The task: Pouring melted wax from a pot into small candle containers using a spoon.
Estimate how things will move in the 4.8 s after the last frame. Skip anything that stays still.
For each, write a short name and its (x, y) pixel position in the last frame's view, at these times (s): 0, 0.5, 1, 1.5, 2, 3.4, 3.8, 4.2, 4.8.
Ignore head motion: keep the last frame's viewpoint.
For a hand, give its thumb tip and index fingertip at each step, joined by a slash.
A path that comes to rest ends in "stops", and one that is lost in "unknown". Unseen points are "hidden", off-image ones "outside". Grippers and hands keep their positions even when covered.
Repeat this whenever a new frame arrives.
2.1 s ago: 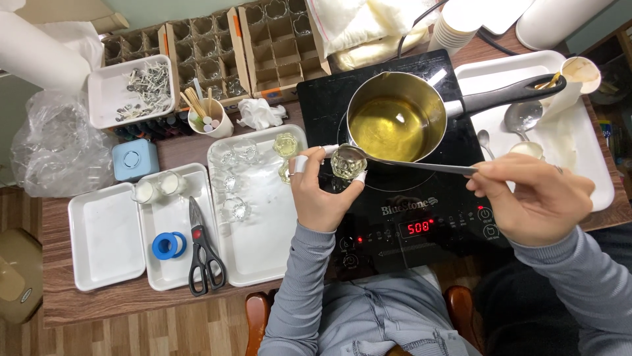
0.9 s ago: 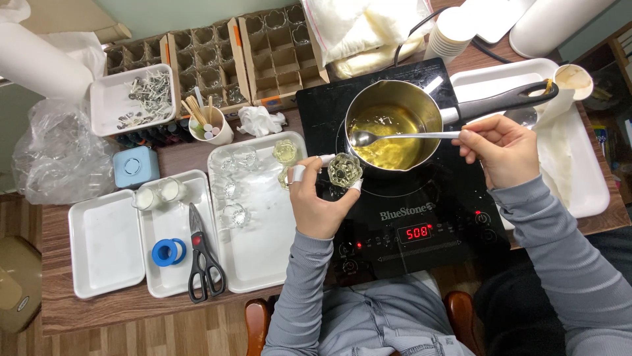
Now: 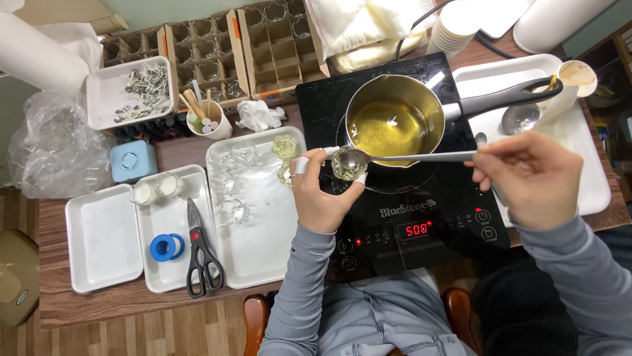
long metal spoon: (420, 158) (435, 140) (422, 128) (418, 128) (427, 135) (419, 129) (417, 130) (427, 121) (416, 153)
right hand: (480, 158)/(484, 154) (501, 138)/(505, 138) (461, 128)/(464, 122) (472, 128)/(473, 123) (494, 132)/(496, 131) (459, 127)/(461, 123) (466, 130)/(468, 125) (488, 123)/(492, 120) (480, 150)/(483, 144)

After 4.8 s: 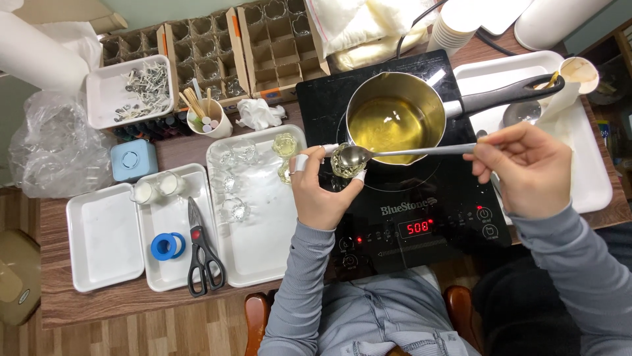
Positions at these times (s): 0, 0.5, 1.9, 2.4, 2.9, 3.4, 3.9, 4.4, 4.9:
long metal spoon: (417, 151) (424, 163) (425, 121) (417, 145) (420, 165) (436, 118) (435, 120) (422, 131) (416, 133)
right hand: (481, 148)/(484, 142) (491, 166)/(495, 161) (481, 120)/(482, 117) (486, 138)/(486, 132) (485, 171)/(492, 164) (496, 117)/(500, 118) (486, 116)/(490, 118) (467, 125)/(469, 121) (461, 126)/(464, 121)

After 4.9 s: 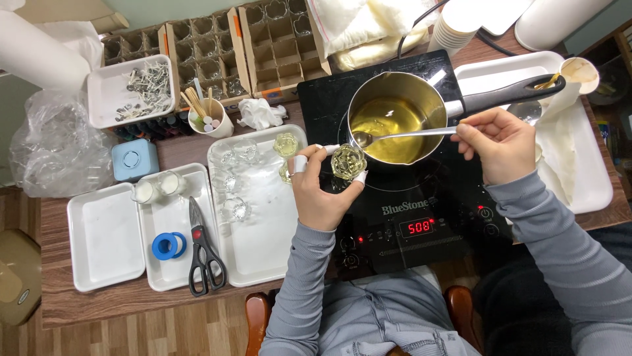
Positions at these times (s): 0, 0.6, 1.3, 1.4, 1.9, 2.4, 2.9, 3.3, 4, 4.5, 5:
long metal spoon: (417, 133) (432, 121) (420, 166) (421, 168) (426, 126) (416, 131) (430, 122) (421, 149) (440, 129) (426, 127) (418, 126)
right hand: (462, 127)/(464, 122) (497, 119)/(500, 119) (481, 172)/(490, 166) (487, 179)/(494, 172) (473, 123)/(477, 119) (461, 127)/(464, 123) (493, 122)/(497, 118) (488, 144)/(490, 141) (513, 125)/(515, 128) (467, 123)/(471, 121) (470, 122)/(471, 119)

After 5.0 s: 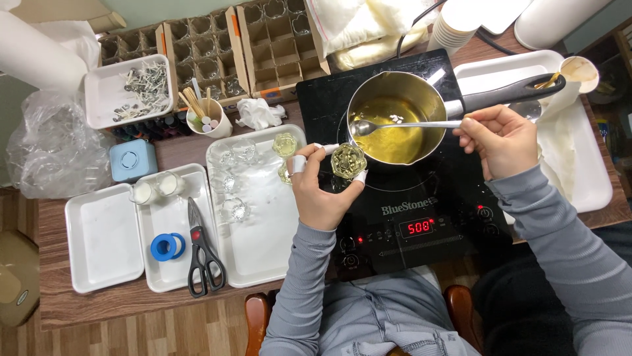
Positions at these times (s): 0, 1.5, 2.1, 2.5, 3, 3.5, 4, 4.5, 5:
long metal spoon: (417, 125) (417, 168) (443, 117) (459, 103) (475, 96) (486, 100) (483, 109) (460, 123) (457, 133)
small stemmed glass cup: (348, 161) (343, 164) (316, 186) (293, 204) (296, 207) (303, 204) (302, 204) (294, 202) (294, 202)
left hand: (360, 177)/(334, 151) (356, 179)/(329, 153) (330, 199)/(300, 175) (307, 218)/(279, 197) (308, 219)/(286, 197) (311, 218)/(291, 198) (312, 218)/(290, 198) (319, 225)/(293, 201) (380, 290)/(392, 259)
right hand: (469, 121)/(469, 118) (484, 169)/(494, 164) (516, 124)/(517, 127) (536, 118)/(540, 123) (548, 114)/(550, 119) (558, 122)/(557, 134) (554, 130)/(556, 137) (527, 144)/(534, 145) (521, 152)/(524, 151)

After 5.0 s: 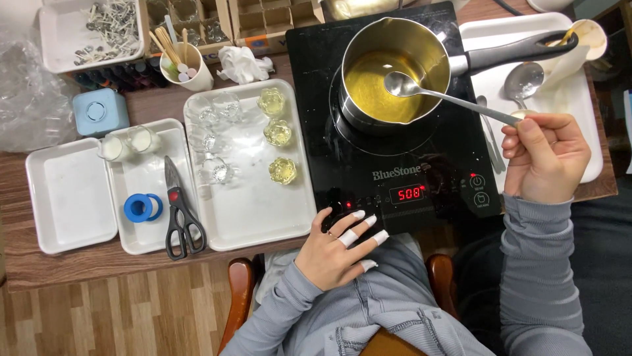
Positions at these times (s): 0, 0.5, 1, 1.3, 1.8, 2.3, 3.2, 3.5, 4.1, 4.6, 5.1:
long metal spoon: (459, 102) (457, 99) (457, 88) (463, 93) (464, 75) (462, 55) (448, 93) (416, 110) (407, 95) (363, 101) (350, 95)
steel saucepan with black handle: (395, 73) (395, 73) (395, 73) (395, 73) (395, 73) (395, 73) (395, 73) (395, 73) (395, 73) (385, 96) (388, 95)
left hand: (370, 265)/(383, 234) (369, 262)/(369, 228) (341, 202)/(330, 175) (314, 196)/(301, 172) (232, 208)/(194, 192) (220, 214)/(187, 199) (234, 200)/(217, 191) (377, 171)/(384, 138) (410, 123)/(422, 103) (352, 123)/(348, 106) (339, 119)/(331, 102)
right hand: (525, 124)/(529, 122) (530, 117)/(533, 119) (531, 119)/(516, 111) (550, 112)/(522, 115) (517, 87)/(506, 87) (525, 43)/(518, 47) (494, 105)/(492, 100) (447, 159)/(440, 144) (455, 134)/(473, 93) (491, 103)/(493, 74) (490, 129)/(501, 106)

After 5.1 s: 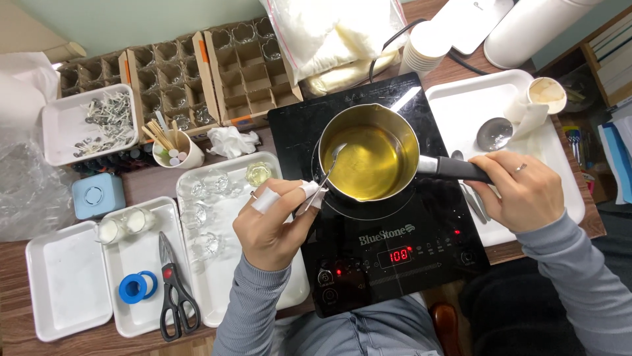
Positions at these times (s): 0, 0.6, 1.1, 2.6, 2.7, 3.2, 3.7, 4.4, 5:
long metal spoon: (327, 176) (327, 178) (328, 179) (381, 185) (403, 176) (416, 146) (400, 145) (431, 130) (430, 129)
left hand: (319, 197)/(309, 186) (318, 197)/(308, 186) (319, 199)/(310, 187) (378, 198)/(380, 187) (372, 205)/(367, 186) (223, 259)/(207, 252) (210, 288)/(182, 275) (238, 277)/(210, 260) (231, 243)/(198, 233)
right hand: (469, 183)/(476, 162) (473, 185)/(482, 164) (475, 159)/(474, 134) (394, 200)/(396, 190) (415, 183)/(419, 177) (461, 124)/(462, 124) (452, 136)/(453, 138) (498, 133)/(500, 141) (494, 130)/(496, 139)

